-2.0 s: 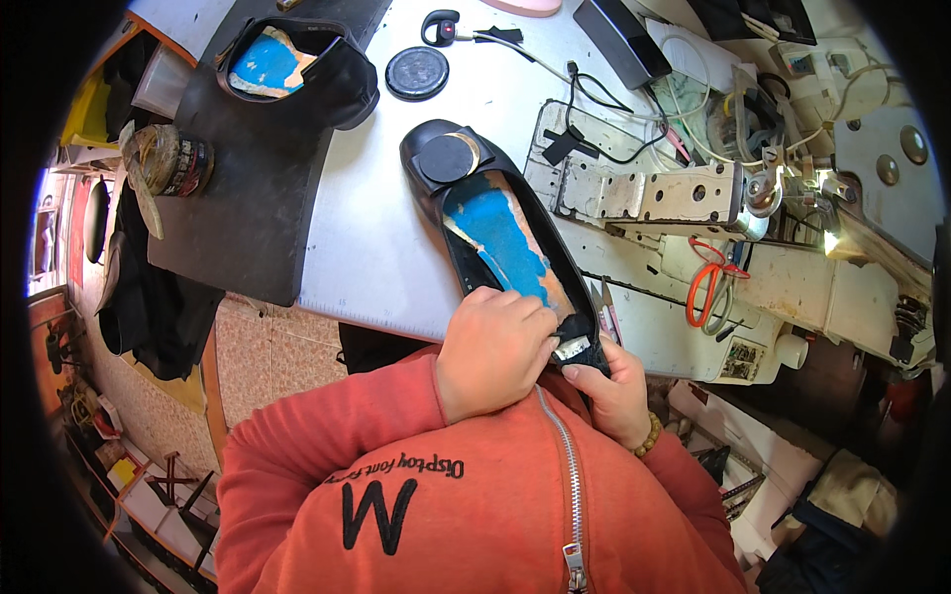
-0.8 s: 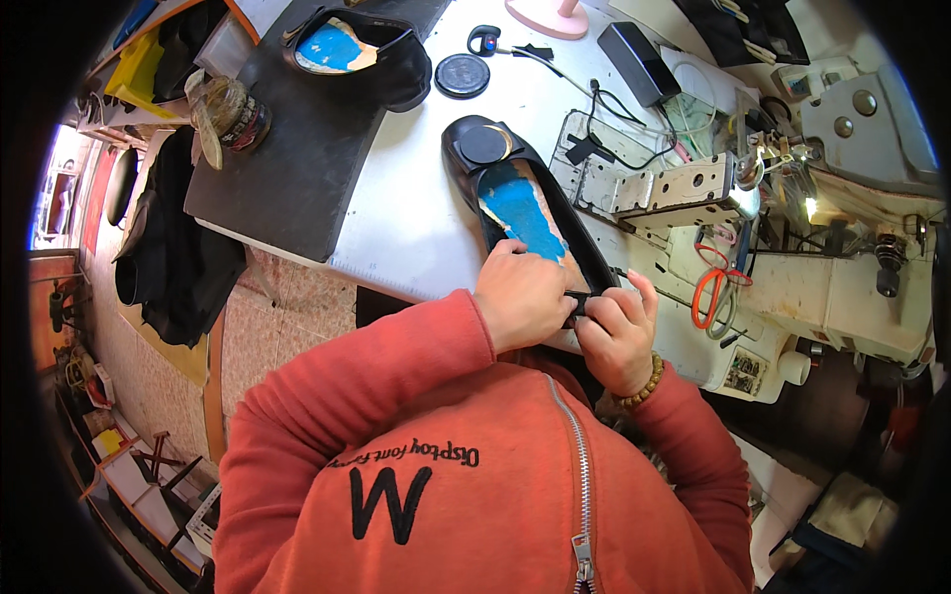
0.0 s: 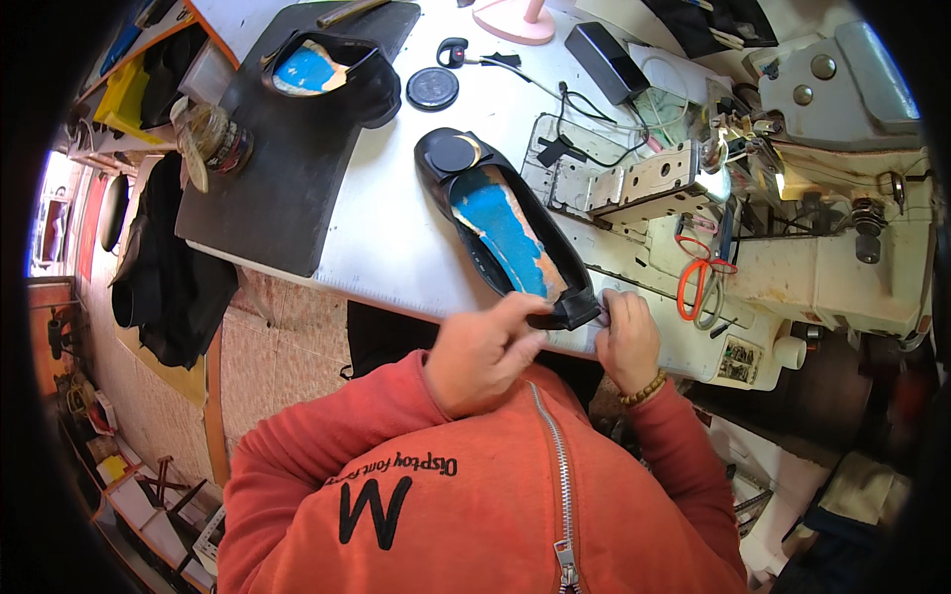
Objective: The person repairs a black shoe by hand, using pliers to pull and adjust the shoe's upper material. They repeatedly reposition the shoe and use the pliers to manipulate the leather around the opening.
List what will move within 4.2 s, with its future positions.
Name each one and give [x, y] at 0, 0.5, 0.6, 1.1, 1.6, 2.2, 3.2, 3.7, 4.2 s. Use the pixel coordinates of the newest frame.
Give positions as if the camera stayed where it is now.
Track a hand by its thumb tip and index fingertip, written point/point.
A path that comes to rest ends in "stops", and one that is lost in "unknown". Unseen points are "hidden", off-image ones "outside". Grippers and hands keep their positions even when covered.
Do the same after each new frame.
black leather shoe with blue insole: [505, 230] [504, 230] [502, 227] [498, 225] [466, 198] [464, 184] stops
pink thread snips: [603, 312] [636, 289] [632, 270] [591, 264] [526, 250] [495, 231] [494, 289] stops
left hand: [534, 338]/[541, 293] [556, 326]/[551, 344] [564, 314]/[563, 351] [556, 300]/[568, 321] [466, 296]/[462, 307] [463, 295]/[457, 289] [475, 311]/[465, 300] stops
right hand: [608, 325]/[610, 299] [636, 314]/[627, 279] [632, 300]/[624, 265] [594, 289]/[588, 270] [507, 289]/[508, 246] [486, 253]/[489, 237] [493, 266]/[506, 299] [490, 276]/[510, 294] [492, 280]/[514, 296]

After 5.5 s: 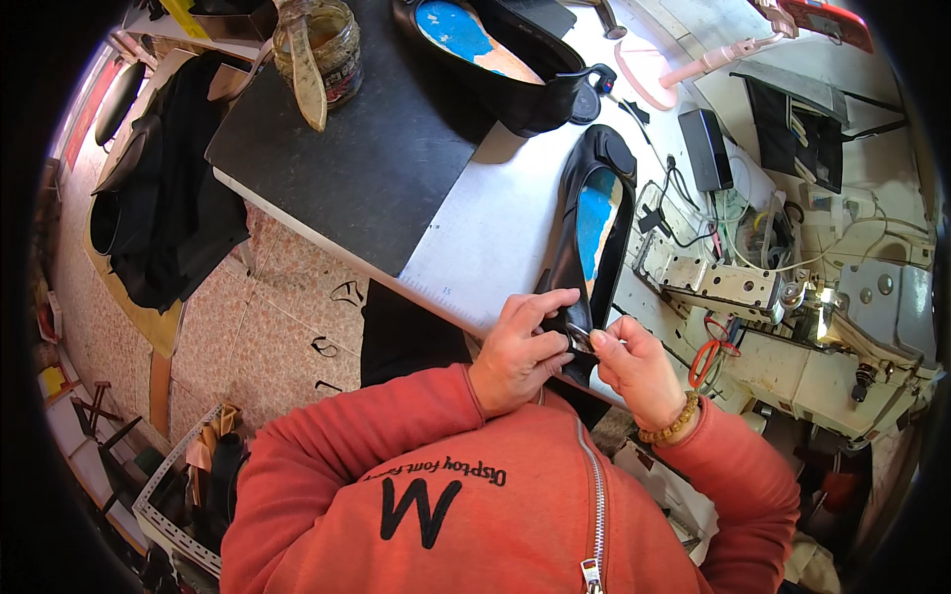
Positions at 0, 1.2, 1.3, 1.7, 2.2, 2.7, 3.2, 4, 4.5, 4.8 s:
black leather shoe with blue insole: [591, 238] [591, 237] [593, 238] [595, 242] [600, 243] [596, 244] [591, 248] [590, 252] [585, 255] [579, 253]
pink thread snips: [585, 342] hidden hidden hidden hidden [649, 318] [649, 318] [649, 318] [642, 320] [669, 339]
left hand: [562, 358]/[561, 351] [561, 365]/[552, 360] [561, 364]/[553, 360] [545, 325]/[569, 303] [569, 311]/[570, 300] [560, 303]/[558, 293] [572, 353]/[566, 364] [569, 358]/[565, 360] [568, 368]/[571, 339] [572, 372]/[575, 340]
right hand: [599, 330]/[609, 350] [579, 311]/[587, 309] [580, 310]/[588, 308] [590, 319]/[591, 311] [586, 346]/[599, 335] [588, 354]/[598, 342] [587, 349]/[598, 337] [629, 325]/[635, 308] [647, 339]/[654, 315] [651, 357]/[656, 356]

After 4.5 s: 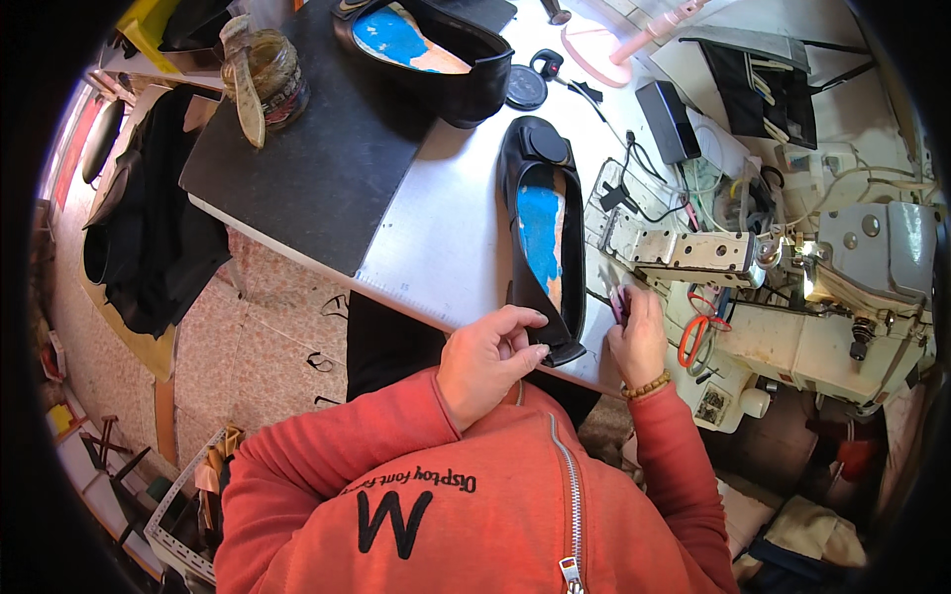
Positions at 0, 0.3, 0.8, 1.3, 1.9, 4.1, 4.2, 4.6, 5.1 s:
pink thread snips: [617, 301] [644, 316] [577, 336] [567, 344] [564, 347] [608, 304] stops
right hand: [628, 321]/[631, 296] [629, 338]/[635, 337] [591, 356]/[594, 318] [602, 356]/[590, 331] [598, 355]/[587, 334] [566, 353]/[572, 341] [566, 353]/[572, 340] [571, 360]/[575, 346] [569, 358]/[570, 348]

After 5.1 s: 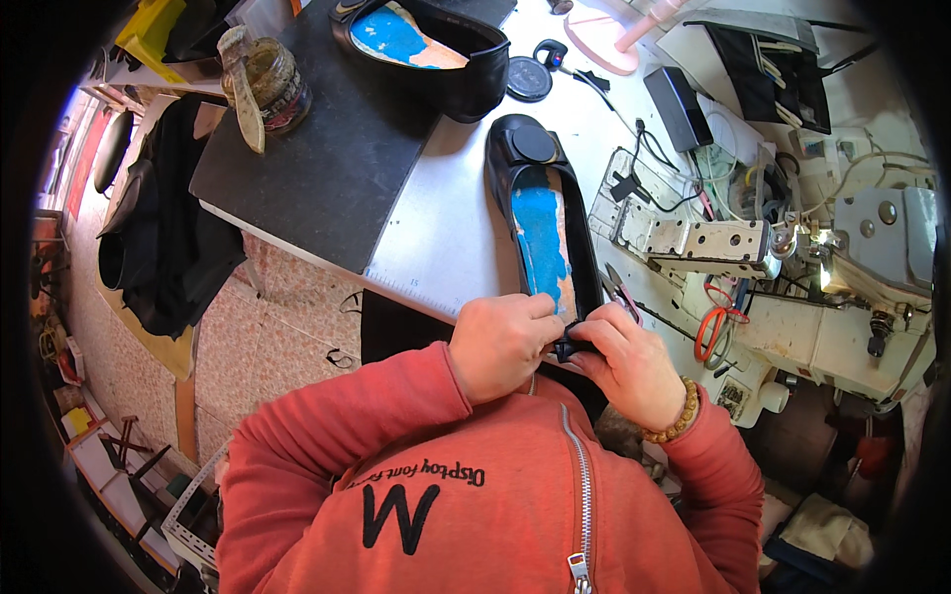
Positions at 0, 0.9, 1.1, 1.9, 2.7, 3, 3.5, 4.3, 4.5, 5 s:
left hand: [544, 345]/[549, 335] [538, 353]/[551, 338] [538, 358]/[550, 344] [536, 339]/[536, 339] [559, 330]/[586, 311] [561, 332]/[592, 308] [531, 355]/[548, 332] [533, 341]/[565, 307] [536, 341]/[566, 308] [524, 352]/[557, 309]
right hand: [579, 353]/[580, 342] [570, 367]/[583, 342] [570, 370]/[578, 352] [579, 374]/[566, 353] [572, 364]/[581, 345] [573, 356]/[582, 329] [563, 361]/[565, 337] [563, 350]/[570, 328] stops

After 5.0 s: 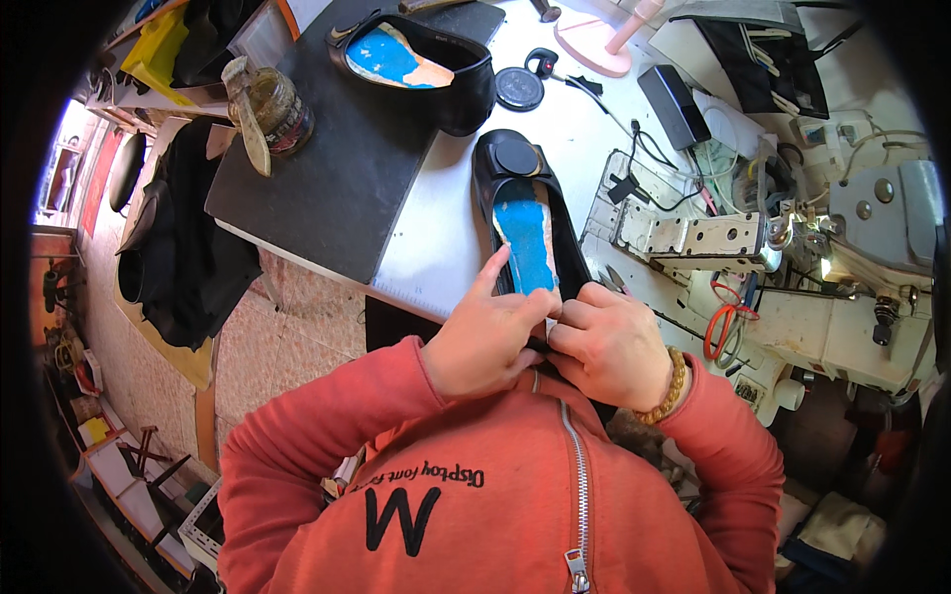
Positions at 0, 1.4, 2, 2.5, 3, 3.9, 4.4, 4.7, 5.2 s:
black leather shoe with blue insole: [526, 235] [597, 193] [594, 164] [568, 169] [573, 95] [610, 109] [681, 217] [597, 240] [599, 253]
pink thread snips: [614, 281] [614, 281] [614, 281] [614, 281] [614, 281] [614, 281] [615, 293] [587, 289] [623, 269]
left hand: [526, 354]/[555, 311] [545, 214]/[534, 190] [533, 163]/[537, 157] [511, 181]/[505, 170] [561, 287]/[564, 245] [609, 109]/[603, 74] [705, 263]/[640, 108] [613, 228]/[606, 234] [606, 231]/[608, 248]
right hand: [560, 353]/[562, 345] [583, 278]/[590, 289] [564, 220]/[565, 232] [542, 231]/[543, 247] [639, 109]/[627, 120] [629, 160]/[608, 175] [633, 310]/[643, 292] [613, 316]/[615, 305] [660, 290]/[657, 265]

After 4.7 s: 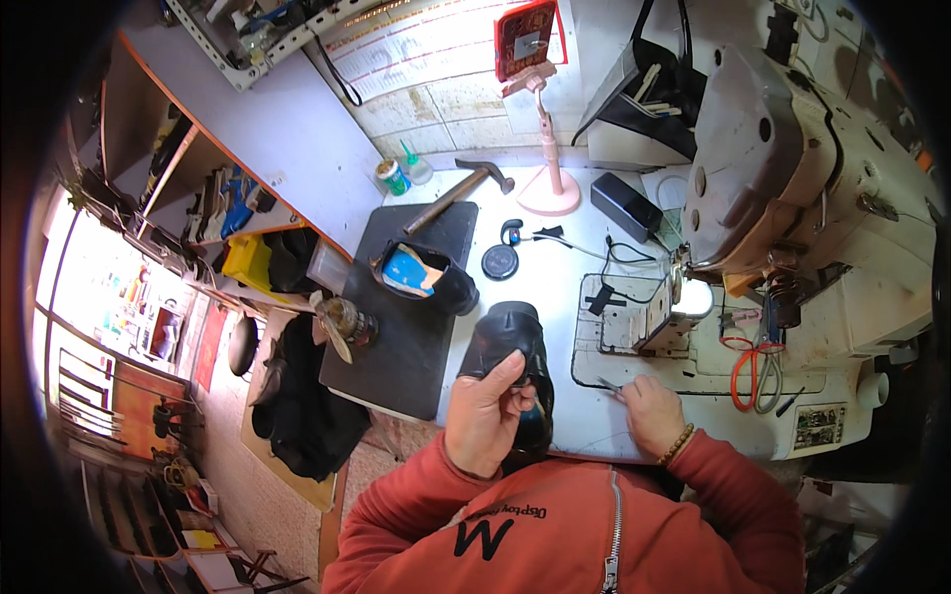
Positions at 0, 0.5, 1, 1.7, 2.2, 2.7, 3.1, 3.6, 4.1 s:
black leather shoe with blue insole: [508, 364] [529, 369] stops
pink thread snips: [614, 391] [583, 371] [578, 375] [582, 362] [579, 368] [647, 391] [686, 392] stops
dark teal-handled pliers: [773, 322] [773, 322] [773, 322] [773, 322] [773, 322] [773, 314] [773, 308] [772, 294] [767, 347]
left hand: [513, 354]/[517, 358] [529, 354]/[537, 364] [530, 353]/[538, 363] [531, 353]/[540, 362] [531, 352]/[540, 362] [519, 339]/[523, 348] [521, 330]/[522, 341] stops
right hand: [629, 407]/[627, 397] [586, 379]/[588, 361] [575, 388]/[588, 365] [579, 376]/[593, 357] [578, 383]/[594, 366] [642, 401]/[657, 392] [776, 324]/[780, 320] [771, 301]/[773, 294] [756, 373]/[764, 366]

